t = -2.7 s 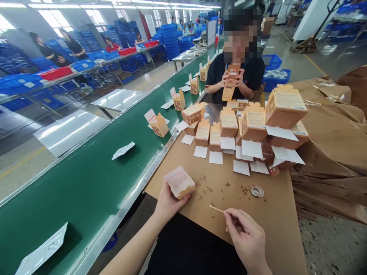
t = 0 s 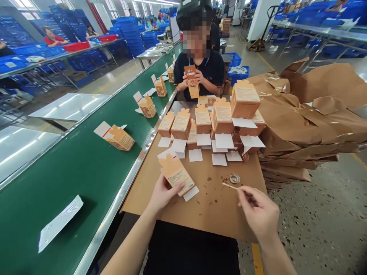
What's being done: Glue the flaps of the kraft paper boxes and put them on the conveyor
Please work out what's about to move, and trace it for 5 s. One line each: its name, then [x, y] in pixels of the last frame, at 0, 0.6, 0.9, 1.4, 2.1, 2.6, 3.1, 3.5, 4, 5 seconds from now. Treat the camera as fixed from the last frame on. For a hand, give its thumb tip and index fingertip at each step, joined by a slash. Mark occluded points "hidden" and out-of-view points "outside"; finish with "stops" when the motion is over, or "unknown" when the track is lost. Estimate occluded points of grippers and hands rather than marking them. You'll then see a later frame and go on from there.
cotton swab: [231, 186] [201, 192] [214, 195] [209, 201] [216, 194] [234, 197] [255, 199] [240, 181] [205, 199] [216, 203]
kraft paper box: [177, 174] [179, 174] [182, 179] [186, 185] [99, 171] [143, 103] stops
kraft paper box: hidden hidden hidden [166, 114] [166, 114] [166, 114] [147, 129] [165, 194] [182, 175] [187, 188]
left hand: [181, 182]/[175, 174] [186, 183]/[178, 172] [190, 193]/[179, 178] [189, 195]/[179, 181] [116, 175]/[98, 173] [147, 131]/[142, 126] [151, 142]/[140, 134] [151, 193]/[165, 190] [185, 183]/[178, 172] [191, 201]/[188, 186]
right hand: [236, 188]/[233, 192] [203, 191]/[199, 198] [221, 195]/[218, 203] [218, 202]/[216, 209] [223, 198]/[226, 201] unknown

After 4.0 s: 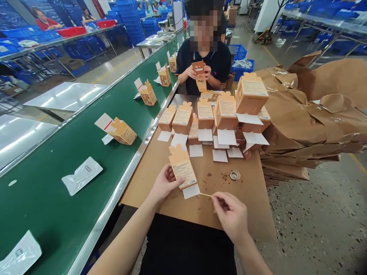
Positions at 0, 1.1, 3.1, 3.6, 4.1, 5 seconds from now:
cotton swab: [206, 195] [217, 199] hidden hidden [251, 188] [194, 190]
kraft paper box: [183, 170] [188, 183] [112, 140] [118, 133] [134, 157] [177, 170]
left hand: [186, 178]/[179, 167] [191, 196]/[188, 180] [133, 149]/[86, 134] [135, 140]/[86, 127] [137, 161]/[138, 149] [181, 179]/[173, 170]
right hand: [215, 195]/[211, 200] [227, 201]/[223, 208] unknown

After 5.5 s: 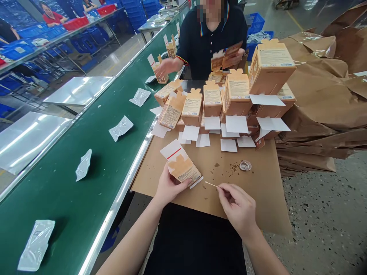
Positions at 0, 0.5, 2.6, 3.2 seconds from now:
cotton swab: [212, 184] [227, 193] [263, 171] [256, 170]
kraft paper box: [183, 167] [192, 174] [111, 121] [111, 121]
kraft paper box: [171, 111] [171, 111] [149, 166] [185, 165]
left hand: [191, 179]/[181, 164] [196, 184]/[186, 172] [145, 170]/[149, 153] [188, 167]/[183, 158]
right hand: [220, 186]/[216, 192] [237, 197]/[233, 203] [277, 175]/[269, 178] [264, 173]/[259, 177]

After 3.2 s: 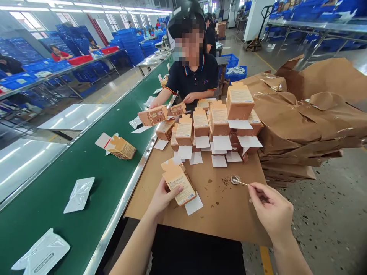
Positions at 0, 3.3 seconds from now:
cotton swab: [243, 183] [251, 187]
kraft paper box: [179, 183] [94, 142]
right hand: [249, 185]/[247, 190] [264, 193]/[260, 198]

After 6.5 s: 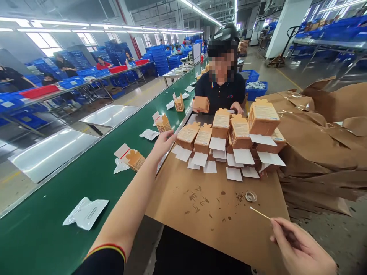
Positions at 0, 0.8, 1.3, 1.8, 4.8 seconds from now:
cotton swab: [242, 209] [259, 198] [227, 213] [225, 213] [271, 207]
kraft paper box: [188, 134] [180, 189] [198, 186] [200, 190] [172, 139]
left hand: [175, 139]/[172, 138] [181, 199]/[181, 188] [204, 195]/[196, 184] [207, 202]/[197, 188] unknown

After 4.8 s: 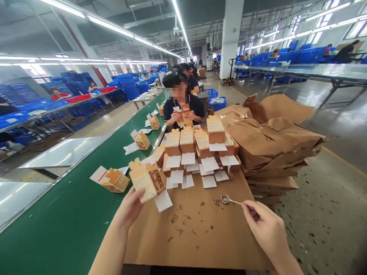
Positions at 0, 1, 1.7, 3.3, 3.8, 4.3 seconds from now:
cotton swab: [235, 202] [195, 229] [217, 233] hidden hidden [237, 208]
kraft paper box: hidden [174, 201] [187, 212] [92, 186] stops
kraft paper box: hidden hidden hidden [162, 150] [146, 163] [122, 182]
right hand: [243, 204]/[240, 208] [198, 228]/[195, 239] [225, 231]/[223, 241] unknown

